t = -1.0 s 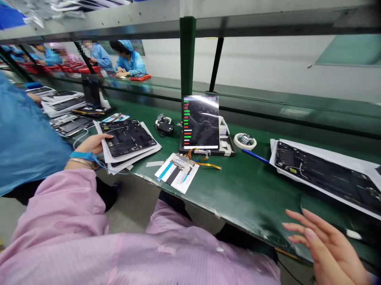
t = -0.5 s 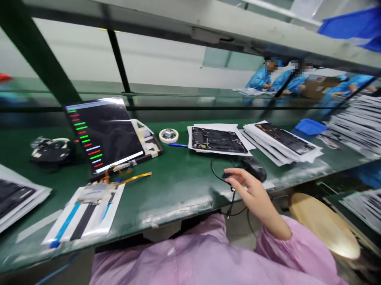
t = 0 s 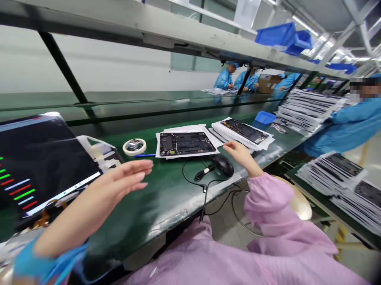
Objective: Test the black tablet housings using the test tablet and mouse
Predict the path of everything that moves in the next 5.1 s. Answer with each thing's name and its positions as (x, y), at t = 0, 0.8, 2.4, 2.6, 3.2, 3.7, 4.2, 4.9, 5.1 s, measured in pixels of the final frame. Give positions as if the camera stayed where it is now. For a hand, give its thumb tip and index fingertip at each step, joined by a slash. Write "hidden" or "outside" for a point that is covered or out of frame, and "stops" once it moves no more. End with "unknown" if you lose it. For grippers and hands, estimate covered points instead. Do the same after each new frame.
black tablet housing: (186, 143) (188, 143) (182, 139) (186, 138) (193, 133) (175, 202) (156, 208) (127, 216) (129, 219)
black tablet housing: hidden hidden (182, 153) (181, 154) (182, 148) (184, 143) stops
left hand: (144, 181)/(143, 167) (166, 151)/(159, 153) (163, 141)/(167, 136) (164, 141)/(169, 135) (176, 137)/(178, 126) (106, 240)/(125, 218) (97, 201)/(103, 198) (108, 200)/(114, 200) (108, 205)/(114, 205)
right hand: (223, 148)/(223, 148) (213, 145)/(220, 148) (188, 153)/(187, 148) (179, 155)/(179, 144) unknown

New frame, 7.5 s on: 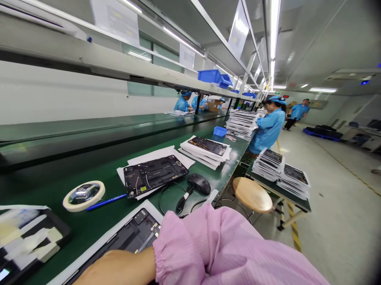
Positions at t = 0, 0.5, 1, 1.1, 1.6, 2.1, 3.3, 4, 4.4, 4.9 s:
black tablet housing: hidden (129, 261) outside outside outside outside outside outside outside outside
black USB cable: hidden hidden hidden hidden hidden hidden (178, 221) (163, 230) stops

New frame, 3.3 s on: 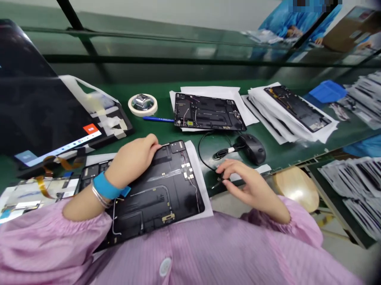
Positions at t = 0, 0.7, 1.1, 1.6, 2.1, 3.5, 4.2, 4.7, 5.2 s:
black tablet housing: (149, 192) (149, 196) (149, 195) (160, 193) (159, 192) (148, 195) (148, 192) (166, 192) (162, 185)
black USB cable: (219, 177) (200, 174) (200, 175) (201, 174) (197, 171) (198, 173) (199, 174) (204, 172) (201, 167)
left hand: (159, 147)/(155, 149) (165, 150)/(160, 153) (165, 150)/(160, 154) (167, 150)/(165, 152) (163, 143)/(159, 146) (165, 153)/(161, 153) (162, 151)/(160, 154) (168, 150)/(167, 150) (166, 148)/(166, 148)
right hand: (225, 181)/(223, 182) (197, 174)/(194, 174) (201, 174)/(198, 174) (200, 176)/(195, 176) (198, 175)/(193, 171) (201, 176)/(193, 167) (200, 173)/(194, 172) (206, 180)/(196, 173) (205, 172)/(195, 168)

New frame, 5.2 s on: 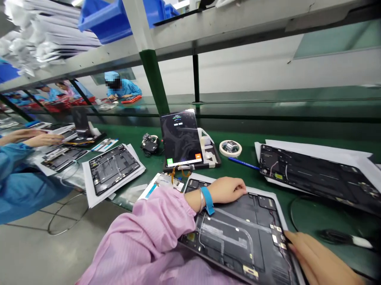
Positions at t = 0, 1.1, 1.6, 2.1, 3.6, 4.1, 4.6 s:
black tablet housing: (237, 230) (229, 228) (229, 228) (229, 228) (222, 224) (234, 229) (231, 229)
black USB cable: (291, 239) (327, 241) hidden hidden hidden hidden hidden
left hand: (247, 192)/(245, 193) (165, 155)/(161, 151) (166, 152)/(165, 143) (216, 177)/(217, 165) (241, 188)/(232, 189) (244, 190)/(237, 190) (245, 190)/(235, 192)
right hand: (297, 251)/(279, 236) (321, 249)/(318, 237) unknown

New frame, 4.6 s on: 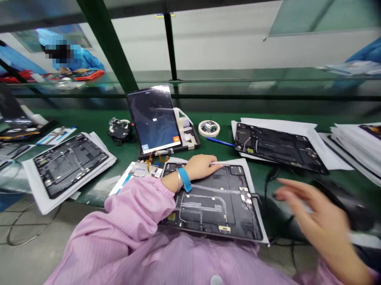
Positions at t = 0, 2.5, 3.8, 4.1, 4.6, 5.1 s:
black tablet housing: (210, 199) (207, 199) (200, 194) (200, 194) (193, 199) (190, 202)
blue pen: (221, 142) (221, 142) (208, 141) (216, 128) (271, 187) (274, 187)
left hand: (222, 165)/(213, 168) (222, 165)/(211, 168) (142, 147)/(139, 145) (141, 143)/(136, 142) (191, 187)/(182, 180) (185, 190)/(178, 187)

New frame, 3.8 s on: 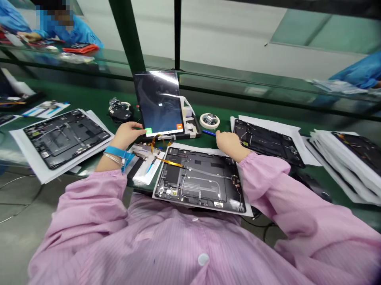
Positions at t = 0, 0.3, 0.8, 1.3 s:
black tablet housing: (200, 179) (200, 179) (193, 183) (189, 186)
blue pen: (210, 133) (219, 121) (263, 173) (264, 172)
left hand: (148, 131)/(144, 130) (149, 127)/(141, 125) (195, 170)/(186, 164) (188, 173)/(182, 170)
right hand: (222, 139)/(220, 137) (223, 128)/(223, 125) (243, 165)/(245, 165) (240, 168)/(241, 171)

